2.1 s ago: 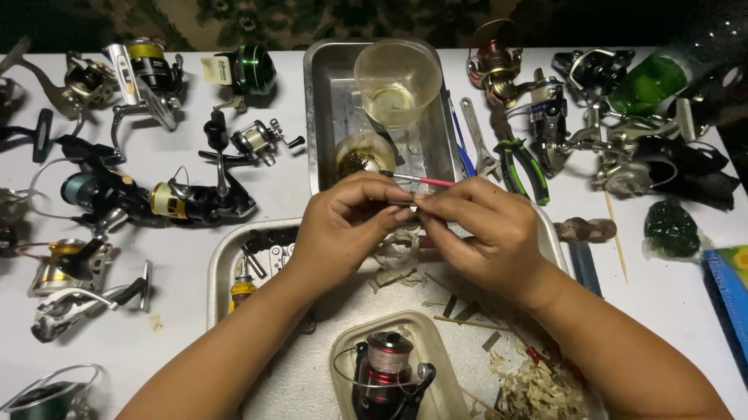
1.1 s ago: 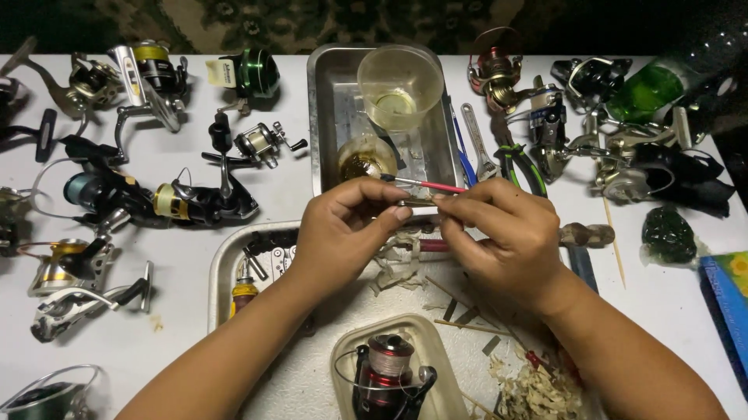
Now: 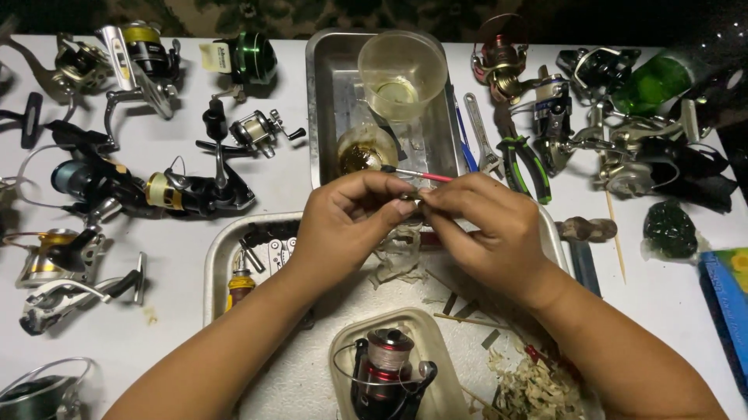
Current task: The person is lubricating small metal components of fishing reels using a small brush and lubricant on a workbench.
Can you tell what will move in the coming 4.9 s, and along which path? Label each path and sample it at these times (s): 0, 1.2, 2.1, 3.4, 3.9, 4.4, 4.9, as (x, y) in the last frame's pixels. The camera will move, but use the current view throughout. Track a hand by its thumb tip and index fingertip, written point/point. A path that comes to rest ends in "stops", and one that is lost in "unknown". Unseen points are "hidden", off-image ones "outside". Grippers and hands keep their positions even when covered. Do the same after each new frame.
right hand: (426, 204)/(420, 206) (448, 192)/(440, 198) (447, 193)/(442, 197) (436, 197)/(426, 199) (425, 204)/(419, 200) (429, 206)/(423, 204) (451, 192)/(438, 197)

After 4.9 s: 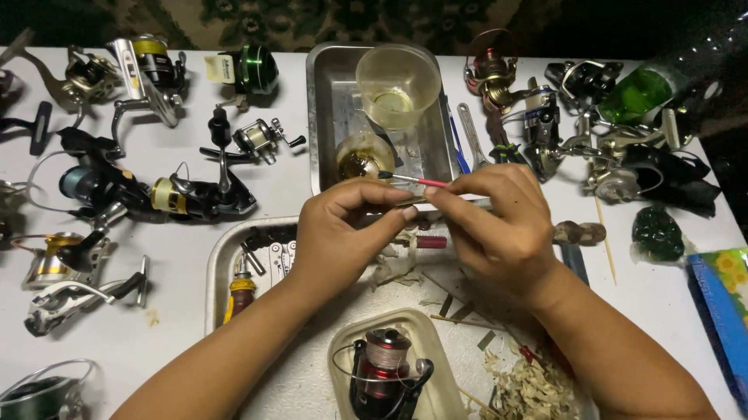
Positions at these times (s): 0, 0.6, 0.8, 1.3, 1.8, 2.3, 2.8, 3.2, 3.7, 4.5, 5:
small metal reel part: (409, 205) (409, 203) (411, 205) (412, 208) (401, 190) (399, 191) (401, 196) (403, 200) (397, 192) (405, 199) (402, 196)
left hand: (409, 214)/(407, 195) (409, 212)/(409, 195) (413, 216)/(411, 193) (416, 218)/(414, 196) (401, 199)/(403, 182) (394, 197)/(395, 181) (399, 208)/(400, 190) (405, 202)/(406, 186) (397, 197)/(399, 177) (407, 205)/(406, 189) (402, 205)/(401, 185)
right hand: (445, 194)/(432, 199) (452, 189)/(439, 193) (431, 195)/(421, 202) (431, 205)/(422, 208) (442, 196)/(437, 200) (439, 198)/(434, 201) (433, 206)/(429, 211) (418, 212)/(417, 212) (429, 207)/(421, 208) (446, 193)/(434, 199) (452, 190)/(443, 188)

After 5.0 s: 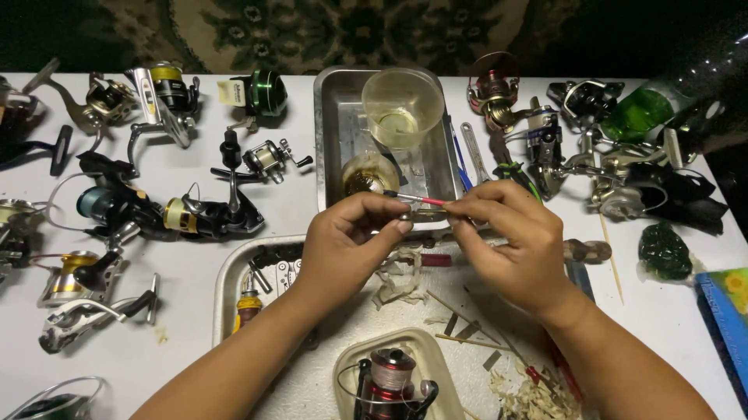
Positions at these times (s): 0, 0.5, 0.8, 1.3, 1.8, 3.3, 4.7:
small metal reel part: (406, 217) (399, 209) (402, 212) (406, 217) (413, 226) (413, 231) (416, 233)
thin stick with sandpaper tip: (429, 215) (435, 208) (440, 208) (431, 209) (438, 212) (423, 223) (419, 228)
left hand: (405, 226)/(404, 206) (397, 217)/(404, 196) (394, 213)/(413, 204) (401, 221)/(412, 199) (414, 235)/(414, 212) (418, 243)/(414, 225) (419, 242)/(412, 224)
right hand: (455, 211)/(445, 209) (455, 216)/(446, 212) (456, 214)/(450, 207) (450, 217)/(441, 209) (456, 219)/(446, 208) (442, 222)/(432, 220) (438, 225)/(428, 228)

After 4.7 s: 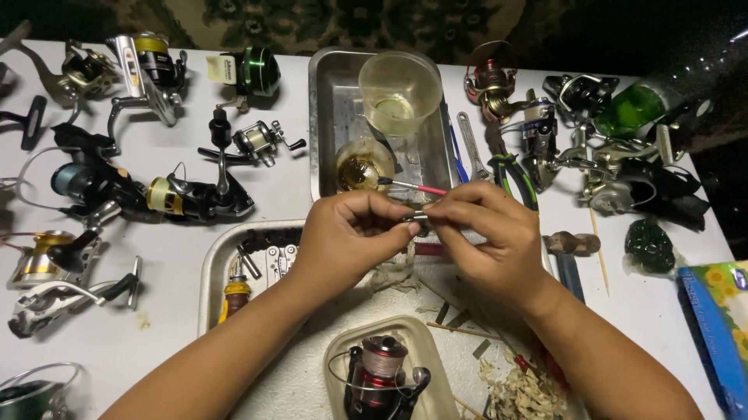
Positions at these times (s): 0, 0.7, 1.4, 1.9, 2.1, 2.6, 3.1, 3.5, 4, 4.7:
thin stick with sandpaper tip: (416, 213) (411, 220) (420, 207) (411, 210) (408, 216) (409, 220) (416, 218) (406, 216) (413, 212) (428, 197)
left hand: (415, 229)/(409, 210) (415, 236)/(410, 217) (417, 228)/(410, 210) (412, 227)/(405, 210) (416, 232)/(409, 215) (417, 233)/(415, 217) (419, 230)/(415, 224) (416, 225)/(410, 218) (416, 230)/(411, 213) (414, 227)/(410, 209)

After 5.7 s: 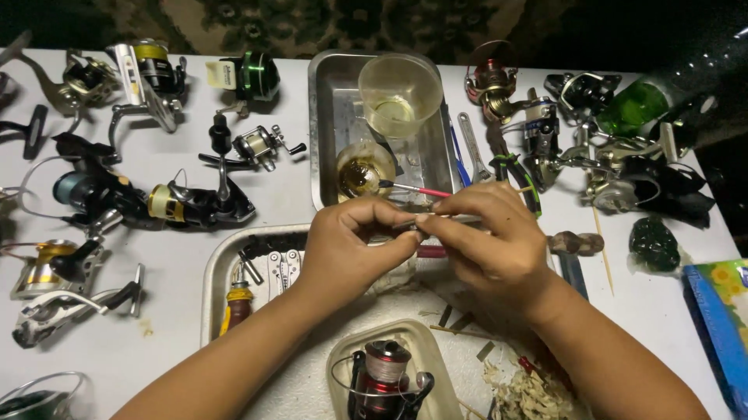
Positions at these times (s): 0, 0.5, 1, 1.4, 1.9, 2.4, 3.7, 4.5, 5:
thin stick with sandpaper tip: (407, 225) (433, 221) (408, 228) (422, 225) (425, 222) (421, 227) (405, 236) (463, 198) (424, 220)
right hand: (439, 216)/(422, 226) (455, 210)/(447, 220) (443, 216)/(428, 227) (444, 211)/(432, 223) (449, 210)/(440, 222) (449, 213)/(436, 225) (431, 224)/(421, 235) (464, 201)/(460, 192) (432, 229)/(426, 222)

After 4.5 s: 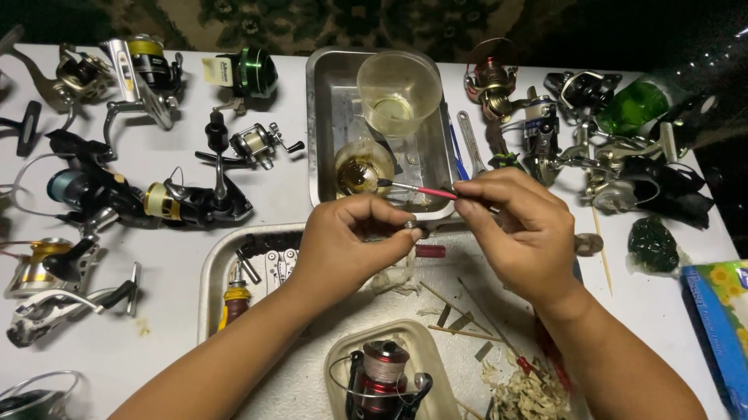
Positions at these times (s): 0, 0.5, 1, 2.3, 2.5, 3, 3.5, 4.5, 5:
thin stick with sandpaper tip: (460, 197) (421, 219) (419, 208) (418, 208) (415, 209) (413, 212) (414, 209) (415, 220) (402, 231)
right hand: (462, 200)/(458, 191) (430, 228)/(424, 221) (432, 223)/(422, 212) (430, 218)/(424, 207) (436, 219)/(422, 212) (436, 218)/(421, 215) (436, 212)/(429, 220) (438, 213)/(430, 229) (427, 222)/(420, 234)

